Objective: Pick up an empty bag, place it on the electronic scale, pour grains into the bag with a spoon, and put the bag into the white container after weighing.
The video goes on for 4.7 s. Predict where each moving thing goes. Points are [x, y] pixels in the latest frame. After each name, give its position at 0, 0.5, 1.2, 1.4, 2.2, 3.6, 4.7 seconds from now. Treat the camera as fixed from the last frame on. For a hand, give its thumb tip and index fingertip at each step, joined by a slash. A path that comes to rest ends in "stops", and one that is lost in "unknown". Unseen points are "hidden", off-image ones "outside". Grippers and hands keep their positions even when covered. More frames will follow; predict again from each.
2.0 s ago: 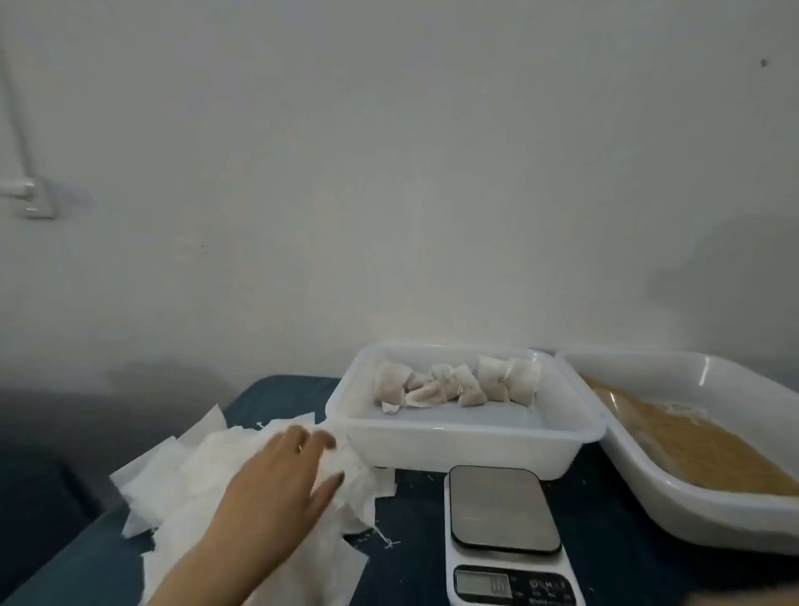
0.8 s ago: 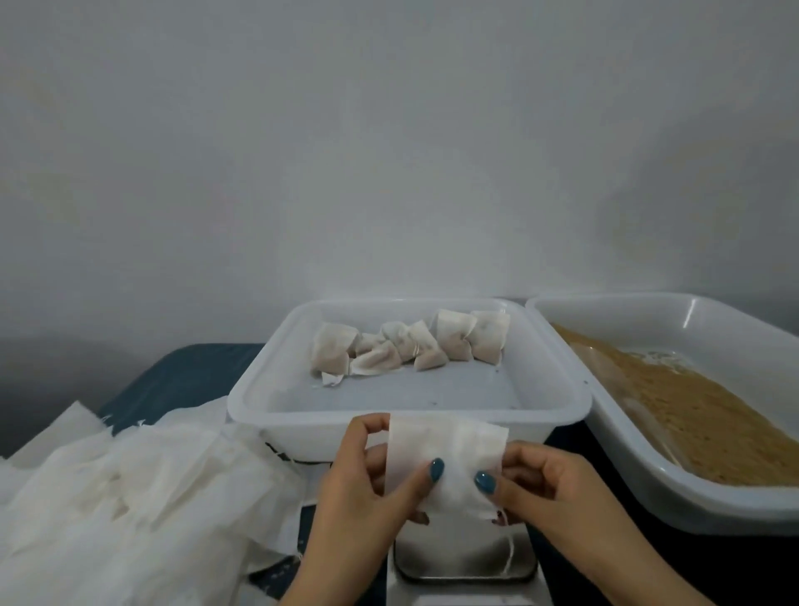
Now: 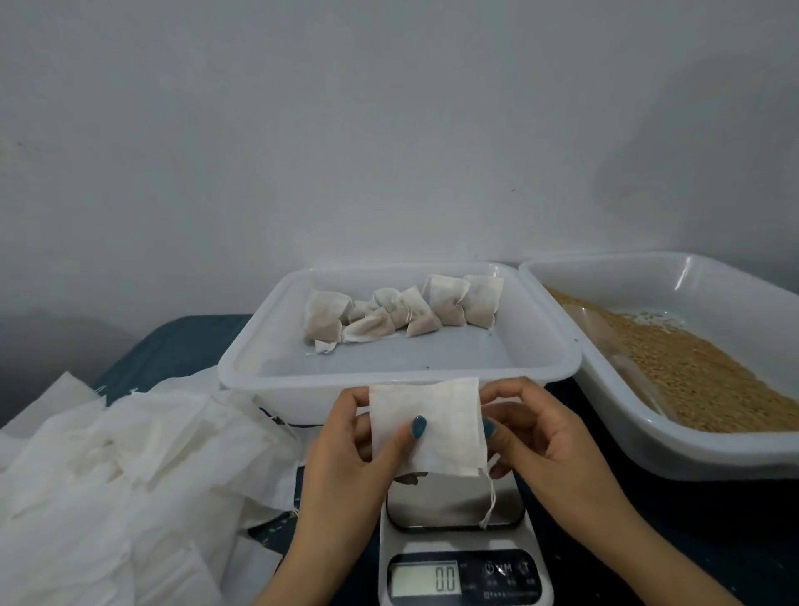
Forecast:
white drawstring filter bag: [428, 429] [434, 438] [436, 437] [434, 444] [419, 452] [418, 453] [403, 444]
clear plastic scoop: [608, 342] [608, 342] [608, 342] [608, 342] hidden [646, 334] [515, 390]
left hand: [423, 428]/[398, 404] [426, 435]/[405, 414] [414, 418]/[396, 394] [411, 403]/[404, 378] [443, 473]/[437, 452] [438, 473]/[436, 449] [421, 462]/[419, 443]
right hand: [481, 424]/[474, 406] [476, 443]/[495, 443] [450, 471]/[468, 460] [470, 439]/[478, 448] [591, 330]/[556, 339] [685, 356]/[659, 342] [613, 391]/[580, 368]

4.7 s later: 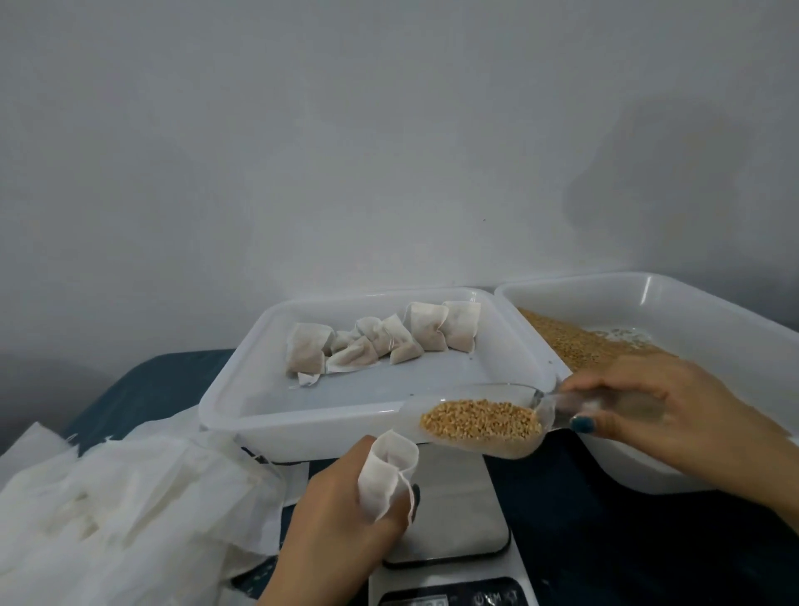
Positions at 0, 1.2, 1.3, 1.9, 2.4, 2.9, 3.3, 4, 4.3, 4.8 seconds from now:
white drawstring filter bag: [388, 477] [409, 509] [409, 507] [407, 506] [404, 508] [401, 504] [394, 499] [364, 477] [357, 473] [356, 481]
clear plastic scoop: [489, 420] [481, 443] [481, 439] [483, 433] [485, 427] [487, 429] [486, 438] [594, 330] [589, 367] [590, 368]
left hand: [406, 495]/[404, 475] [434, 534]/[427, 477] [435, 532]/[428, 475] [429, 534]/[432, 476] [425, 529]/[430, 476] [429, 523]/[430, 467] [423, 515]/[430, 471] [382, 455]/[395, 472] [368, 448]/[393, 457] [373, 436]/[390, 450]
right hand: [579, 415]/[551, 393] [550, 397]/[516, 379] [548, 395]/[519, 377] [548, 390]/[521, 366] [551, 380]/[525, 351] [560, 387]/[535, 359] [577, 418]/[546, 392] [639, 349]/[659, 348] [632, 390]/[649, 411] [369, 469]/[354, 445]

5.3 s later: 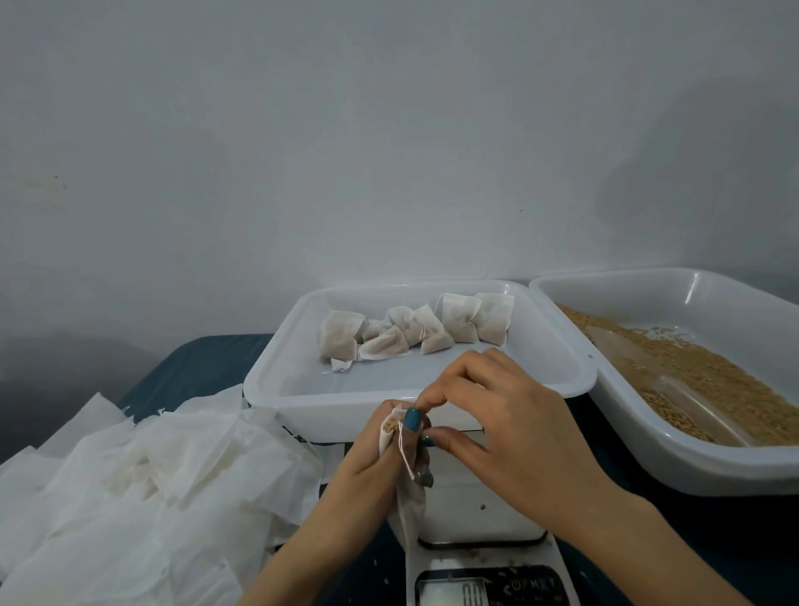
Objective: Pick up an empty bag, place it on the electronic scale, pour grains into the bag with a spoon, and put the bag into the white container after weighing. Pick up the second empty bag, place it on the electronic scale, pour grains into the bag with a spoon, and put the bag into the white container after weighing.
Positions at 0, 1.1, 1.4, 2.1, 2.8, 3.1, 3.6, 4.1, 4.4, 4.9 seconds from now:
white drawstring filter bag: [404, 469] [449, 445] [468, 471] [458, 465] [461, 467] [463, 436] [345, 382] [344, 387] stops
left hand: [417, 406]/[434, 438] [447, 433]/[476, 441] [454, 450]/[464, 466] [401, 426]/[407, 424] [445, 426]/[423, 412] [443, 409]/[449, 408] [341, 378]/[353, 387] [353, 403]/[353, 412] [307, 509]/[312, 483] [394, 402]/[397, 411]
right hand: [422, 439]/[419, 411] [474, 411]/[471, 401] [520, 417]/[512, 424] [530, 430]/[530, 454] [528, 431]/[531, 455] [528, 428]/[530, 454] [529, 429]/[533, 455] [532, 431]/[530, 453] [532, 430]/[532, 454] [508, 432]/[503, 445]

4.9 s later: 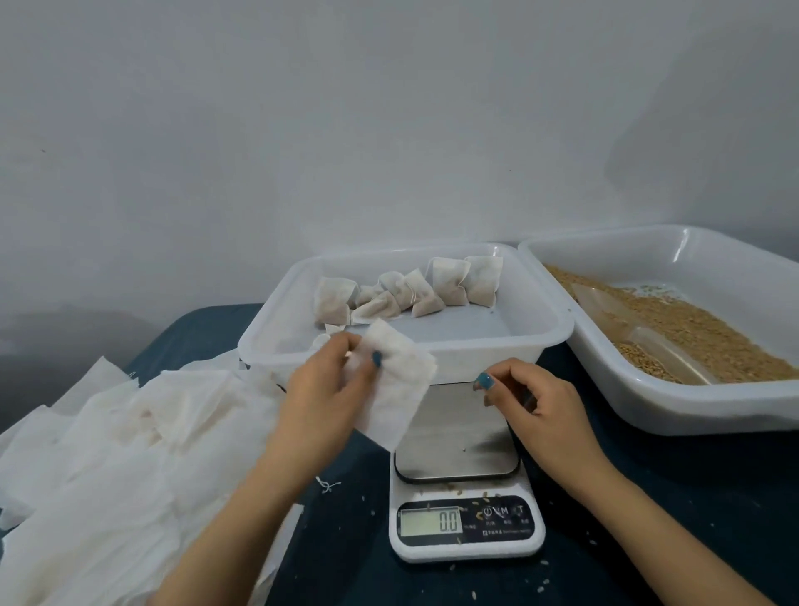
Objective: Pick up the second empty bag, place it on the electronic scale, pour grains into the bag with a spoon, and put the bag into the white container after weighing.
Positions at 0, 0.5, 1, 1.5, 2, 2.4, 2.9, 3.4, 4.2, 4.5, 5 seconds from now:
white drawstring filter bag: [391, 381] [449, 396] [450, 409] [433, 414] [438, 408] [442, 403] [435, 392] [429, 380] [431, 390] [437, 394] [442, 404]
left hand: [374, 353]/[378, 362] [432, 398]/[427, 391] [414, 388]/[420, 395] [402, 379]/[408, 381] [438, 409]/[419, 364] [428, 394]/[429, 394] [409, 373]/[410, 380] [411, 376]/[410, 377] [421, 378]/[416, 386] [428, 390]/[428, 385] [490, 450]/[438, 346]
right hand: [483, 379]/[479, 391] [479, 377]/[480, 388] [487, 371]/[476, 370] [468, 395]/[480, 387] [468, 389]/[498, 394] [474, 384]/[466, 382] [475, 388]/[464, 381] [465, 383]/[459, 380] [471, 376]/[453, 378] [460, 397]/[456, 393] [463, 391]/[469, 390]

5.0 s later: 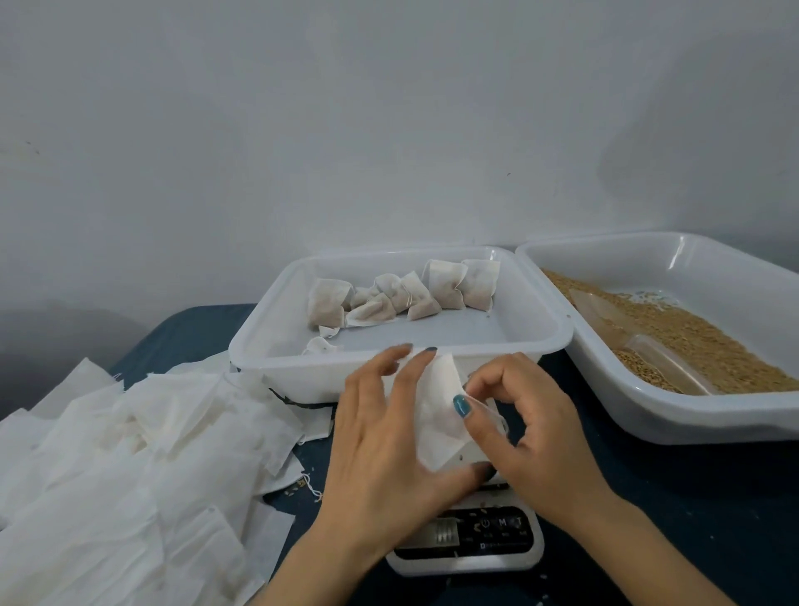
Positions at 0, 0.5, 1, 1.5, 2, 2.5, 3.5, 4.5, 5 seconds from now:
white drawstring filter bag: [441, 412] [437, 424] [434, 423] [437, 419] [435, 416] [433, 420] [422, 409] [423, 425] [423, 432]
clear plastic scoop: [608, 320] [608, 320] [608, 320] [608, 320] [608, 319] [630, 315] [582, 276] [486, 368] [479, 376]
left hand: [489, 460]/[437, 352] [467, 442]/[457, 419] [470, 451]/[457, 418] [452, 436]/[440, 416] [447, 434]/[441, 411] [447, 438]/[445, 411] [440, 422]/[432, 412] [452, 434]/[433, 402] [455, 453]/[439, 413]
right hand: [463, 400]/[469, 398] [451, 409]/[455, 412] [454, 413]/[441, 411] [504, 357]/[483, 346] [640, 336]/[669, 360] [697, 331]/[686, 333] [658, 287]/[644, 281] [555, 326]/[532, 305] [533, 325]/[518, 306]

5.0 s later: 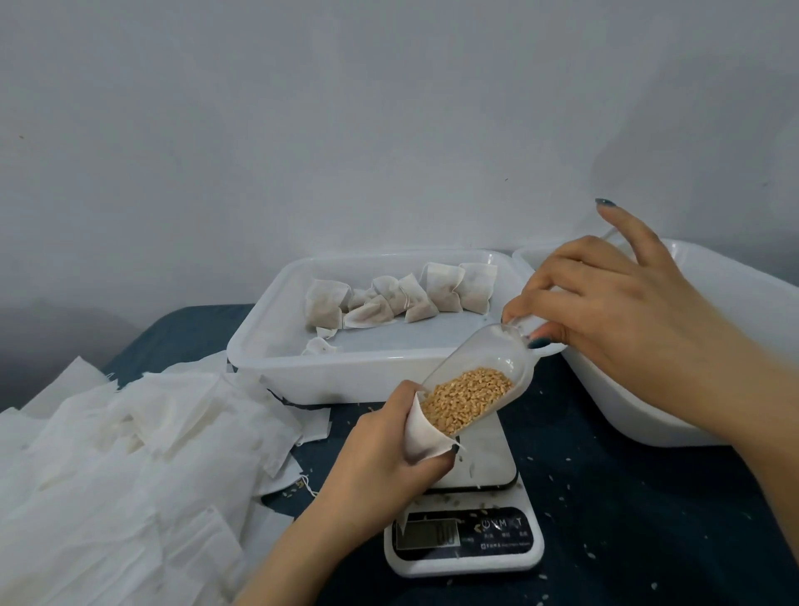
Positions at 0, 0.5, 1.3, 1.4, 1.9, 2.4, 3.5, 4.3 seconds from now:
white drawstring filter bag: [426, 432] [420, 434] [399, 424] [391, 425] [381, 417] [456, 423] [446, 426] [455, 428]
clear plastic scoop: [482, 377] [480, 373] [543, 285] [573, 279] [600, 321] [606, 325] stops
left hand: [458, 454]/[441, 414] [447, 447]/[441, 415] [415, 402]/[422, 413] [403, 391]/[418, 412] [386, 377]/[419, 353] [430, 397]/[456, 385] [410, 378]/[405, 402] [449, 381]/[441, 402]
right hand: [535, 327]/[520, 308] [541, 310]/[526, 293] [612, 308]/[587, 294] [629, 296]/[619, 292] [638, 333]/[654, 331] [508, 384]/[500, 363] [512, 389]/[509, 390] [419, 471]/[431, 359]

